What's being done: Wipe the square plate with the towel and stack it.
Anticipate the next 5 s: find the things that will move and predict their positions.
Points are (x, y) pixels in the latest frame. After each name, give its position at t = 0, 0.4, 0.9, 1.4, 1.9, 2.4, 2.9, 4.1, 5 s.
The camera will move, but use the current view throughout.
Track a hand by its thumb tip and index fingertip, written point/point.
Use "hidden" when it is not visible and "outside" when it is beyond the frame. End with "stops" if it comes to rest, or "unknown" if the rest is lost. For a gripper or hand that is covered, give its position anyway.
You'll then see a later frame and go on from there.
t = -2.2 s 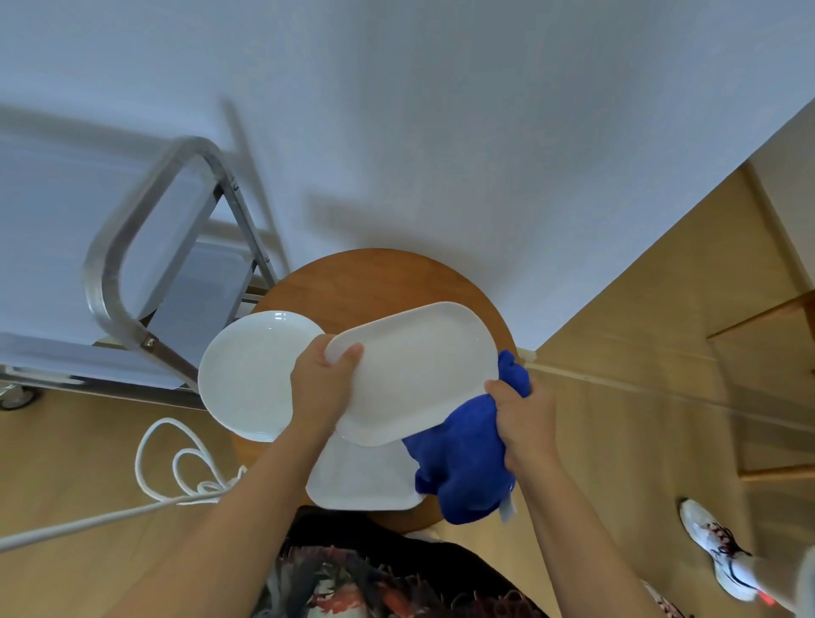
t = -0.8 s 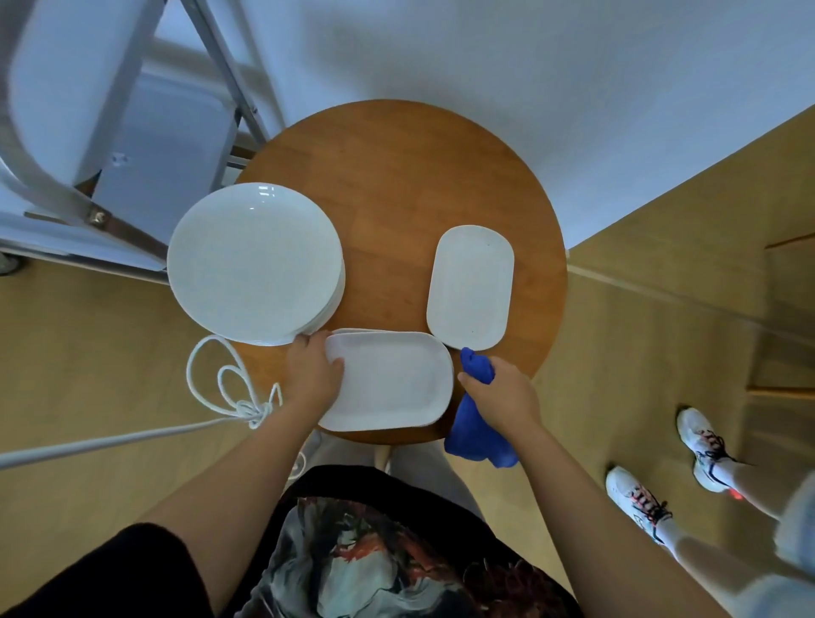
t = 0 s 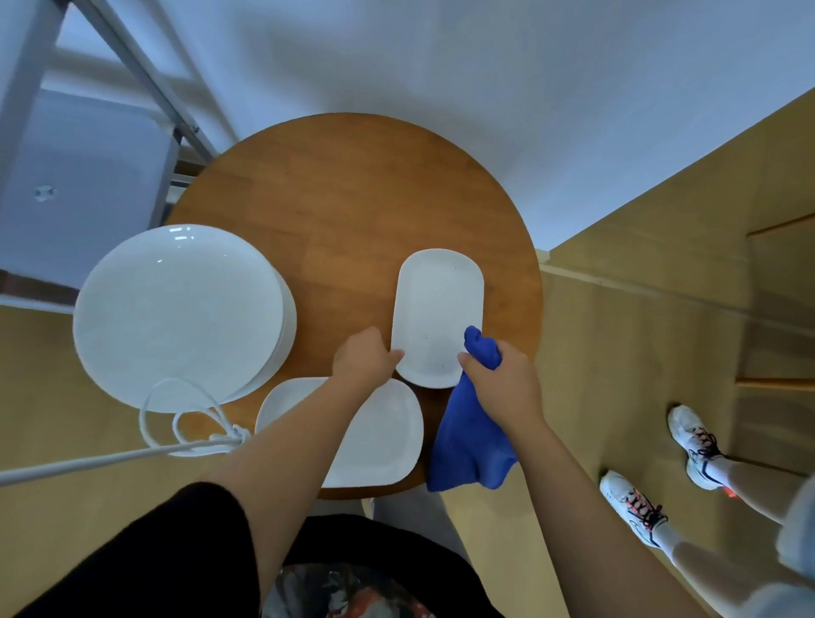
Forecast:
blue towel: (469, 427) (476, 395) (469, 400) (470, 403) (478, 403) (440, 324) (443, 438) (421, 508) (443, 512)
white rounded rectangular plate: (437, 317) (434, 308) (432, 308) (432, 305) (420, 306) (499, 272) (547, 322) (429, 277) (561, 233)
left hand: (399, 347)/(382, 347) (387, 329)/(385, 330) (379, 328)/(375, 328) (380, 326)/(372, 313) (359, 292)/(371, 301) (390, 243)/(429, 267) (376, 250)/(435, 289) (189, 178)/(269, 235) (263, 171)/(363, 225)
right hand: (463, 350)/(477, 368) (471, 313)/(494, 330) (461, 318)/(480, 332) (459, 321)/(474, 336) (481, 326)/(489, 325) (423, 307)/(444, 260) (412, 312)/(439, 240) (449, 367)/(477, 365) (315, 352)/(335, 203)

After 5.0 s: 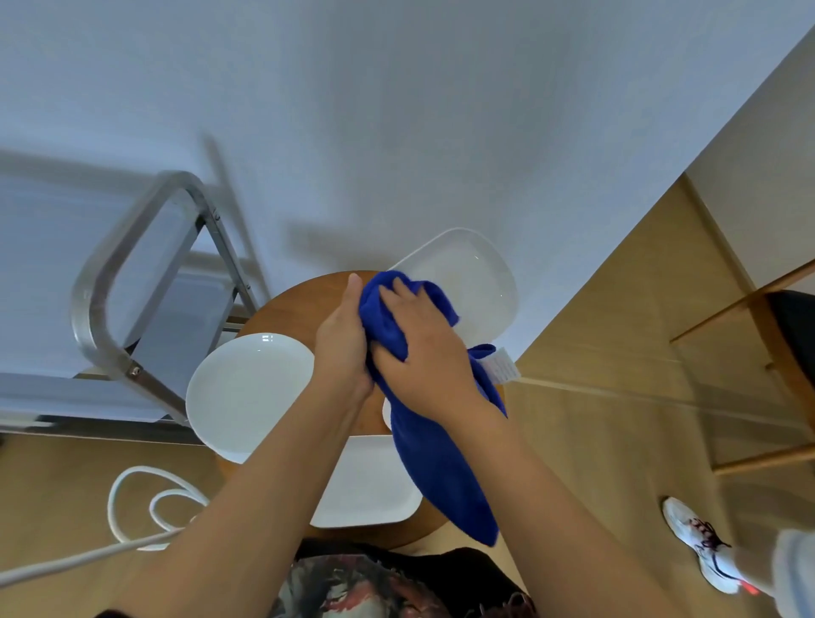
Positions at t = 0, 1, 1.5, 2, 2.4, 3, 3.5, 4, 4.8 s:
blue towel: (430, 414) (518, 433) (405, 366) (447, 366) (419, 419) (418, 409) (499, 369) (415, 381) (459, 393)
white rounded rectangular plate: (456, 287) (413, 322) (446, 297) (407, 293) (421, 276) (430, 274) (392, 296) (369, 371) (398, 309)
left hand: (358, 273)/(388, 291) (348, 265)/(355, 290) (380, 266)/(391, 297) (340, 269)/(351, 288) (354, 261)/(371, 278) (362, 275)/(347, 285) (363, 303)/(365, 274) (387, 343)/(400, 322) (367, 312)/(381, 271)
right hand: (373, 336)/(379, 284) (492, 358)/(499, 368) (382, 381)/(385, 333) (453, 383)/(434, 352) (405, 366)/(415, 294) (479, 305)/(476, 278) (502, 302)/(504, 292) (380, 299)/(380, 243) (467, 297)/(467, 279)

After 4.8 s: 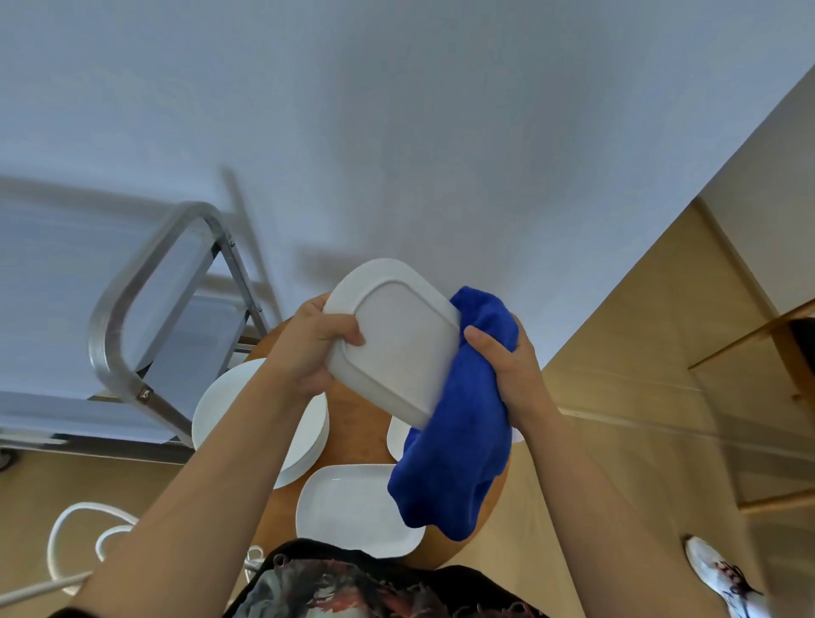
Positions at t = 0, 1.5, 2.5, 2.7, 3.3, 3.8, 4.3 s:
blue towel: (458, 427) (458, 416) (442, 473) (444, 449) (464, 493) (427, 450) (434, 483)
white rounded rectangular plate: (397, 342) (418, 339) (393, 312) (388, 320) (376, 318) (407, 358) (415, 379)
left hand: (366, 346)/(381, 304) (374, 293)/(405, 300) (319, 292)/(357, 289) (341, 299)/(368, 295) (342, 294)/(361, 289) (387, 317)/(451, 350) (393, 320)/(452, 359)
right hand: (466, 331)/(469, 311) (481, 320)/(485, 312) (451, 393)/(447, 389) (461, 380)/(463, 378) (431, 425)/(429, 416) (371, 421)/(413, 340) (426, 418)/(430, 372)

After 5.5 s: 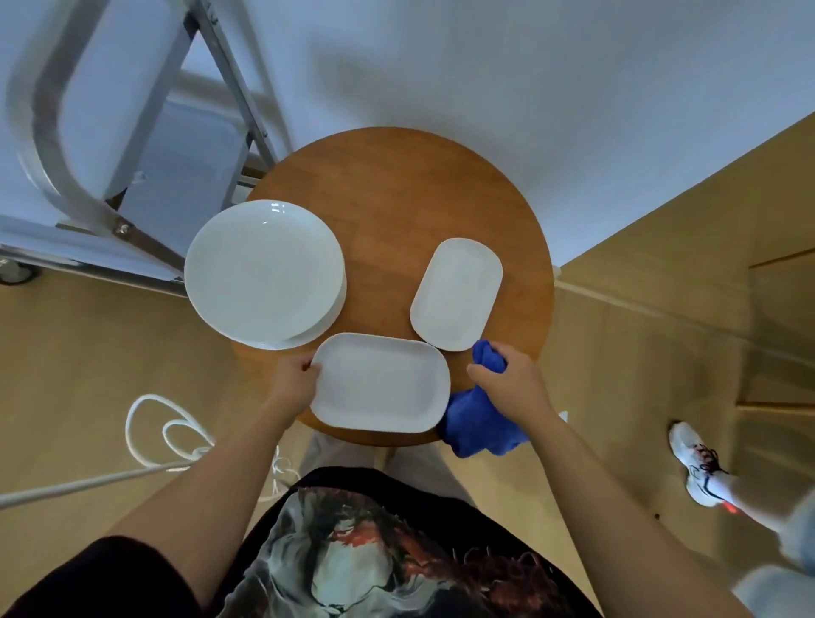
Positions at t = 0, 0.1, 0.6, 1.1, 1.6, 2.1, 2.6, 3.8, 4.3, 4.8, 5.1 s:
blue towel: (479, 414) (477, 413) (476, 390) (484, 355) (494, 354) (471, 267) (476, 320) (417, 350) (485, 337) (422, 327) (467, 353)
white rounded rectangular plate: (456, 293) (456, 293) (456, 293) (455, 286) (458, 270) (528, 246) (567, 243) (497, 201) (552, 254) (510, 203) (484, 210)
left hand: (315, 365)/(328, 369) (307, 363)/(315, 371) (343, 349)/(336, 350) (414, 318)/(410, 318) (408, 272)/(414, 277) (433, 209)/(459, 226) (420, 173)/(454, 201) (374, 149)/(412, 190) (454, 156)/(483, 190) (405, 100)/(427, 160) (369, 75)/(412, 136)
right hand: (472, 367)/(480, 370) (468, 368)/(476, 371) (465, 336)/(468, 332) (477, 296)/(482, 286) (491, 294)/(500, 283) (434, 241)/(451, 221) (448, 212)/(483, 148) (403, 321)/(411, 319) (531, 172)/(567, 145) (388, 330)/(392, 256) (485, 286)/(459, 289)

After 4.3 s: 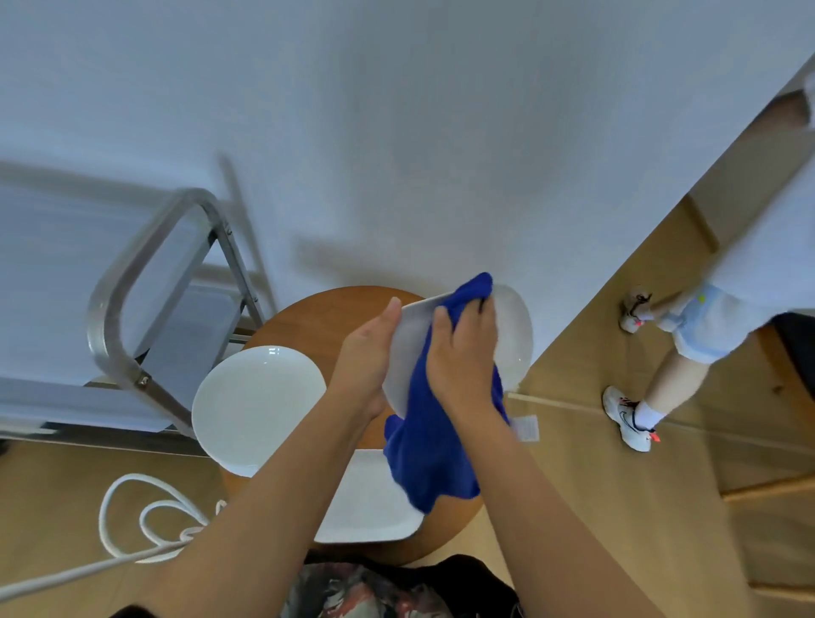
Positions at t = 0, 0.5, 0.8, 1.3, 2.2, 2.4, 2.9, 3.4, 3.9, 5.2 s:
blue towel: (436, 414) (390, 409) (421, 418) (414, 436) (421, 426) (444, 418) (438, 431) (470, 443) (400, 433) (460, 452)
white rounded rectangular plate: (458, 347) (429, 321) (410, 324) (418, 304) (375, 365) (384, 355) (411, 336) (430, 335) (407, 290) (410, 383)
left hand: (395, 300)/(418, 317) (365, 274)/(381, 304) (344, 265)/(370, 292) (369, 337)/(365, 319) (390, 350)/(386, 317) (374, 343)/(374, 310) (378, 319)/(373, 299) (352, 284)/(424, 310) (383, 290)/(421, 301) (411, 358)/(411, 360)
right hand: (442, 304)/(462, 288) (366, 415)/(365, 363) (425, 372)/(408, 376) (469, 319)/(463, 309) (407, 311)/(392, 303) (431, 306)/(423, 294) (473, 308)/(476, 302) (486, 304)/(485, 307) (422, 327)/(423, 303) (475, 309)/(460, 293)

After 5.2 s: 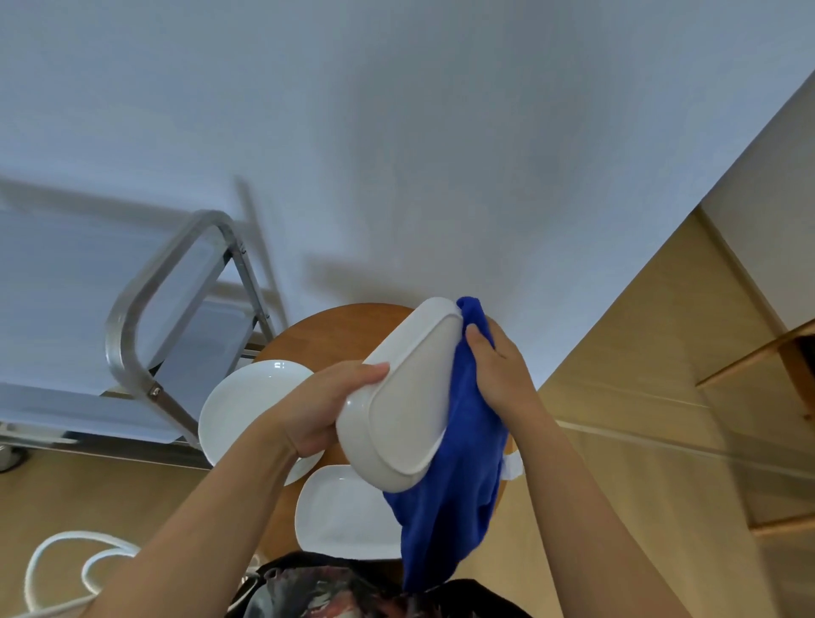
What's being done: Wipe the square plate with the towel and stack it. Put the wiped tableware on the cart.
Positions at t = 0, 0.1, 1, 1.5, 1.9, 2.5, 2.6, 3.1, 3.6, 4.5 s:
blue towel: (456, 465) (460, 467) (491, 471) (499, 452) (456, 464) (462, 469) stops
white rounded rectangular plate: (402, 392) (407, 391) (457, 373) (391, 455) (371, 504) (366, 507) (366, 504) (365, 513) (372, 523) (226, 477)
left hand: (402, 367)/(406, 371) (404, 363)/(410, 371) (398, 396)/(400, 393) (334, 455)/(338, 449) (318, 502)/(319, 499) (313, 494)/(306, 502) (314, 496)/(306, 500) (306, 483)/(310, 485) (308, 483)/(320, 492) (103, 463)/(134, 463)
right hand: (470, 323)/(456, 308) (476, 328)/(460, 322) (509, 368)/(504, 371) (496, 359)/(491, 378) (452, 400)/(451, 417) (428, 478)/(437, 474) (421, 489)/(433, 502) (428, 480)/(439, 491) (433, 492)/(423, 497) (307, 425)/(287, 452)

